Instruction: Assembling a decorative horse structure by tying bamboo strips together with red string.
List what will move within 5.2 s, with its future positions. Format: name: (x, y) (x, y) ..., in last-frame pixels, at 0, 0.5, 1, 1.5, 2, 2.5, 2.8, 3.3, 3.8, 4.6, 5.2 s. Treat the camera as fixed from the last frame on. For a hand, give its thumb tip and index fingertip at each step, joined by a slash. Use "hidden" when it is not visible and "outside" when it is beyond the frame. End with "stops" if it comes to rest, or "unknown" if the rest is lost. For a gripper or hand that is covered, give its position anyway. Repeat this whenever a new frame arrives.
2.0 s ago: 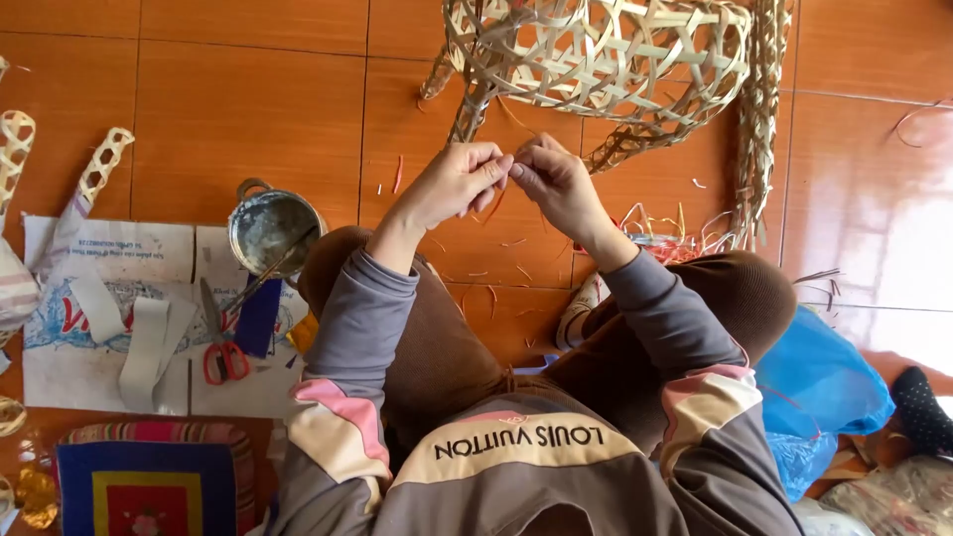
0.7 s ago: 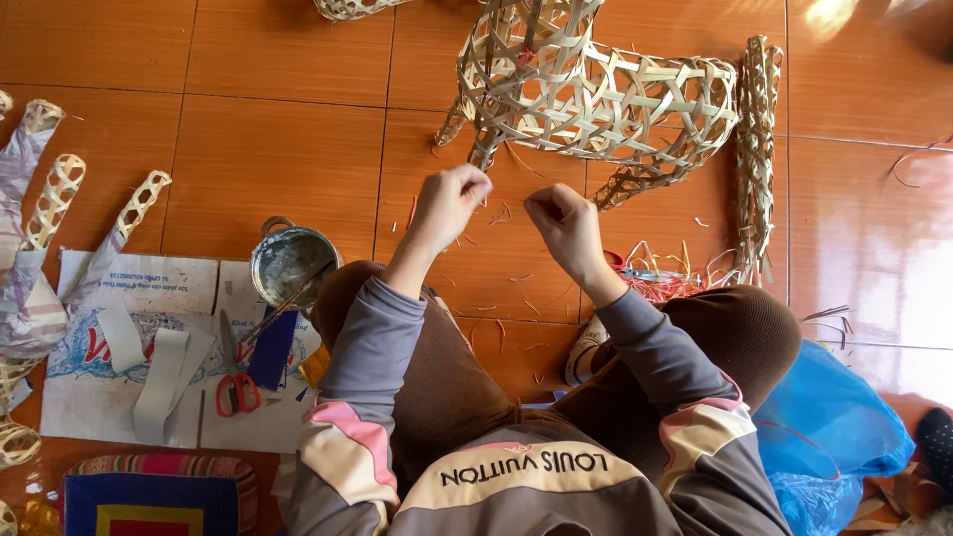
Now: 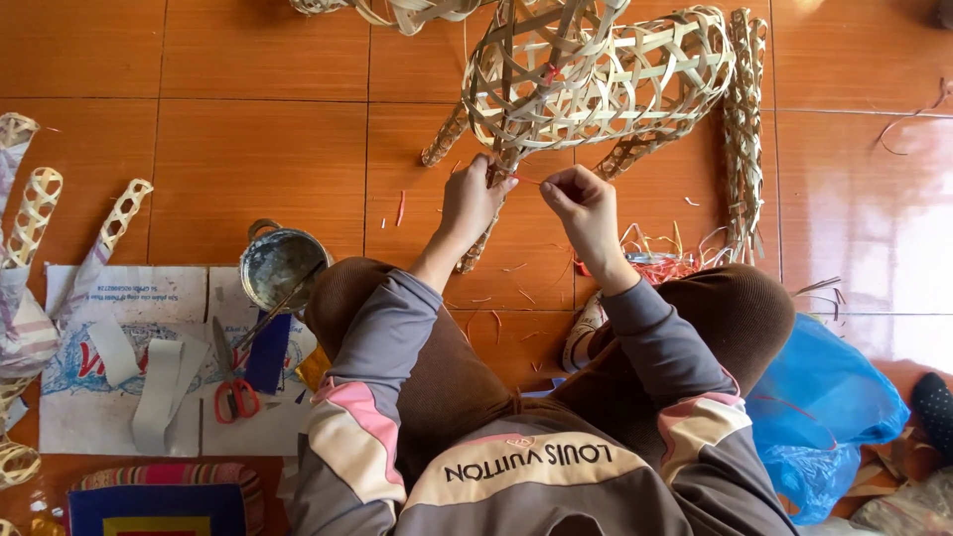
woven bamboo horse frame with legs: (581, 77) (595, 74) (601, 78) (618, 79) (622, 80) (620, 80) (625, 78) (623, 84) stops
piece of red string: (527, 180) (520, 177) (526, 176) (524, 165) (530, 161) (531, 159) (533, 155) (535, 155) (532, 154) (535, 154) (532, 163)
left hand: (515, 181)/(498, 169) (504, 145)/(509, 131) (511, 143)/(514, 141) (516, 144)/(519, 145) (523, 157)/(523, 139) (523, 152)/(524, 142) (516, 149)/(517, 136) (525, 151)/(534, 133) (527, 147)/(536, 126) (530, 153)/(538, 119) (523, 143)/(532, 135)
right hand: (543, 188)/(544, 190) (541, 189)/(544, 192) (538, 187)/(544, 191) (529, 182)/(531, 189) (537, 178)/(529, 183) (527, 172)/(524, 177) (532, 169)/(530, 175) (532, 155)/(531, 164) (538, 164)/(538, 158) (530, 161)/(539, 165) (542, 152)/(552, 158)

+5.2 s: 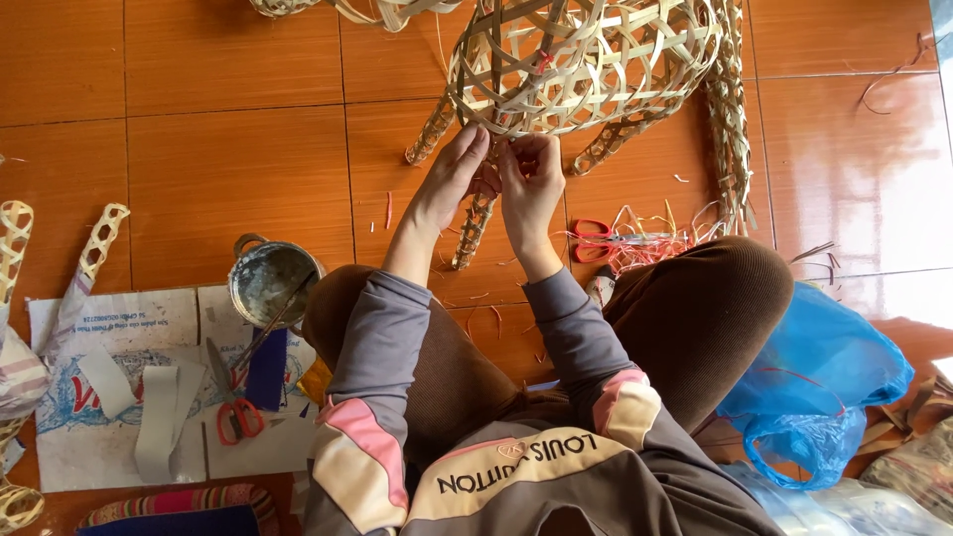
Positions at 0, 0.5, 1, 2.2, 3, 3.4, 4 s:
woven bamboo horse frame with legs: (575, 63) (571, 60) (562, 60) (557, 52) (568, 62) stops
left hand: (486, 133)/(496, 123) (487, 137)/(501, 127) (483, 134)/(500, 119) (465, 139)/(469, 136) (464, 143)/(449, 156) (471, 129)/(452, 129) (455, 132)/(441, 120)
right hand: (505, 140)/(515, 145) (496, 138)/(510, 122) (496, 137)/(511, 155) (515, 179)/(527, 112) (517, 168)/(504, 172) (516, 170)/(504, 176) (482, 179)/(479, 185)

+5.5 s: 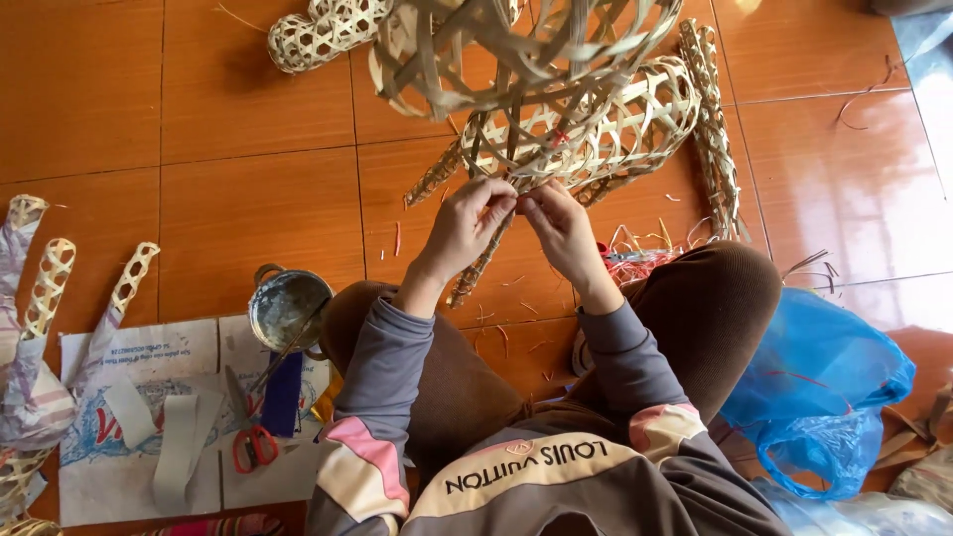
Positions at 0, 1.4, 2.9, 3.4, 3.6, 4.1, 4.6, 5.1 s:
woven bamboo horse frame with legs: (566, 116) (533, 91) (466, 101) (462, 103) (458, 102) (457, 97) (485, 88) (485, 90)
piece of red string: (515, 199) (478, 215) (467, 236) (466, 225) (468, 218) (482, 185) (488, 171) (489, 175)
left hand: (514, 198)/(517, 199) (509, 203)/(498, 197) (490, 211)/(489, 219) (473, 198)/(475, 203) (461, 196)/(461, 195) (467, 188)/(470, 185) (496, 185)/(491, 187) (485, 170)/(493, 167)
right hand: (525, 202)/(519, 209) (515, 198)/(522, 198) (504, 165)/(506, 164) (488, 201)/(485, 195) (469, 201)/(478, 196) (485, 197)/(491, 201) (507, 189)/(479, 164) (494, 181)/(488, 183)

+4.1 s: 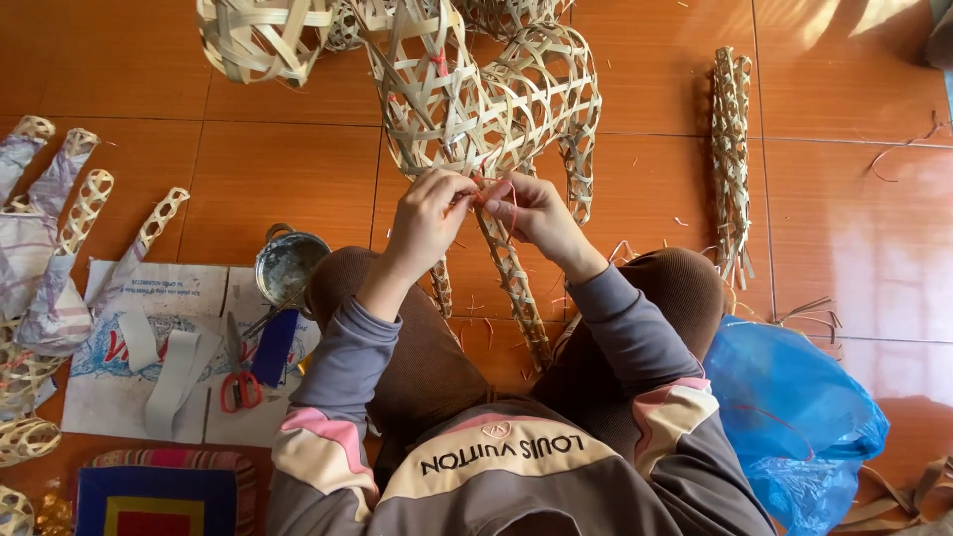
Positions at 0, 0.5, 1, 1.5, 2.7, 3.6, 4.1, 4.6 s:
woven bamboo horse frame with legs: (476, 98) (502, 95) (501, 97) (500, 94) (489, 133) (507, 106) (516, 92) (527, 89)
piece of red string: (485, 191) (490, 178) (488, 183) (483, 185) (465, 219) (466, 200) (477, 195) (483, 188)
red-handled scissors: hidden hidden hidden hidden (591, 269) (620, 291) (610, 269) (584, 282)
left hand: (472, 191)/(474, 188) (498, 192)/(493, 194) (486, 178)/(495, 176) (477, 184)/(482, 170) (467, 214)/(475, 227) (468, 199)/(465, 212) (478, 194)/(476, 209) (477, 192)/(477, 203)
right hand: (486, 203)/(490, 208) (507, 200)/(481, 171) (494, 189)/(487, 191) (495, 197)/(483, 198) (495, 297)/(515, 281) (598, 276)/(621, 292) (620, 257)/(635, 279) (581, 296)/(580, 302)

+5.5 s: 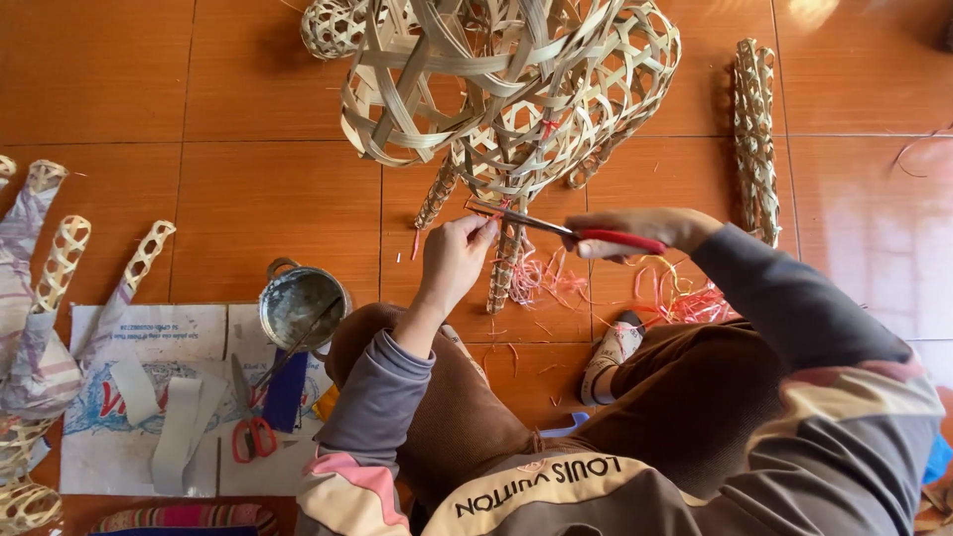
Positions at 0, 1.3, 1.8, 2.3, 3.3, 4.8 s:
woven bamboo horse frame with legs: (536, 104) (556, 94) (549, 80) (573, 87) (554, 96) (554, 98)
piece of red string: (488, 213) (516, 188) hidden hidden hidden hidden
red-handled scissors: (573, 234) (623, 264) stops
left hand: (496, 224)/(496, 239) (522, 307)/(509, 303) (481, 192)/(459, 166) (522, 196)/(513, 185) (510, 192)/(497, 179) (505, 197)/(491, 178)
right hand: (577, 247)/(571, 249) (564, 218)/(570, 199) (536, 216)/(559, 160) (569, 207)/(582, 186) (564, 187)/(581, 161) outside

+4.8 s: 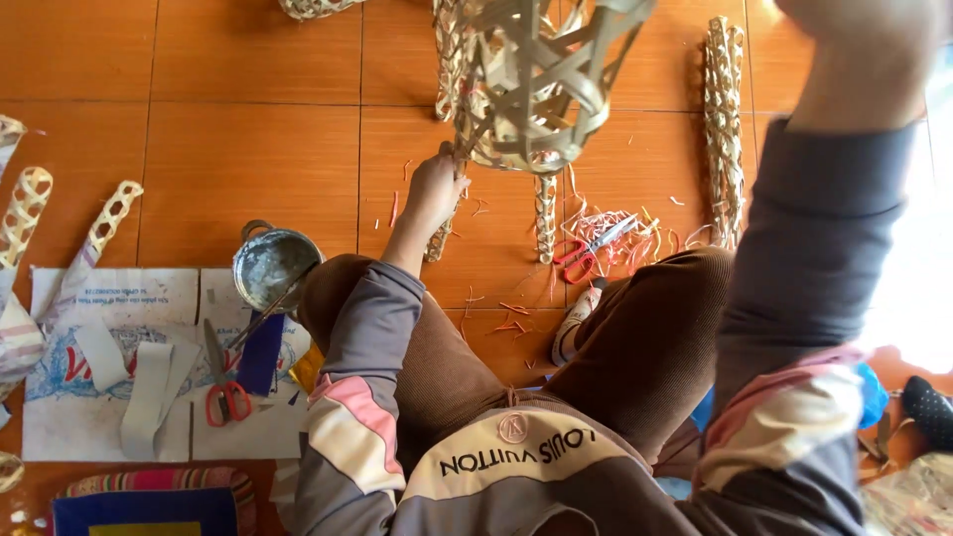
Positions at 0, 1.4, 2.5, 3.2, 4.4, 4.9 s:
woven bamboo horse frame with legs: (521, 82) (531, 36) (82, 338) outside stops
legless woven bamboo horse frame: (316, 6) (316, 6) (316, 6) (316, 6) outside outside
left hand: (468, 182)/(455, 162) (363, 93)/(340, 49) (159, 416)/(158, 403) (166, 264)/(156, 250) (460, 273)/(468, 239) (464, 270)/(471, 233)
right hand: outside (527, 197)/(534, 196) (421, 246)/(389, 220) (523, 238)/(508, 209) (506, 12)/outside (492, 68)/(505, 49)

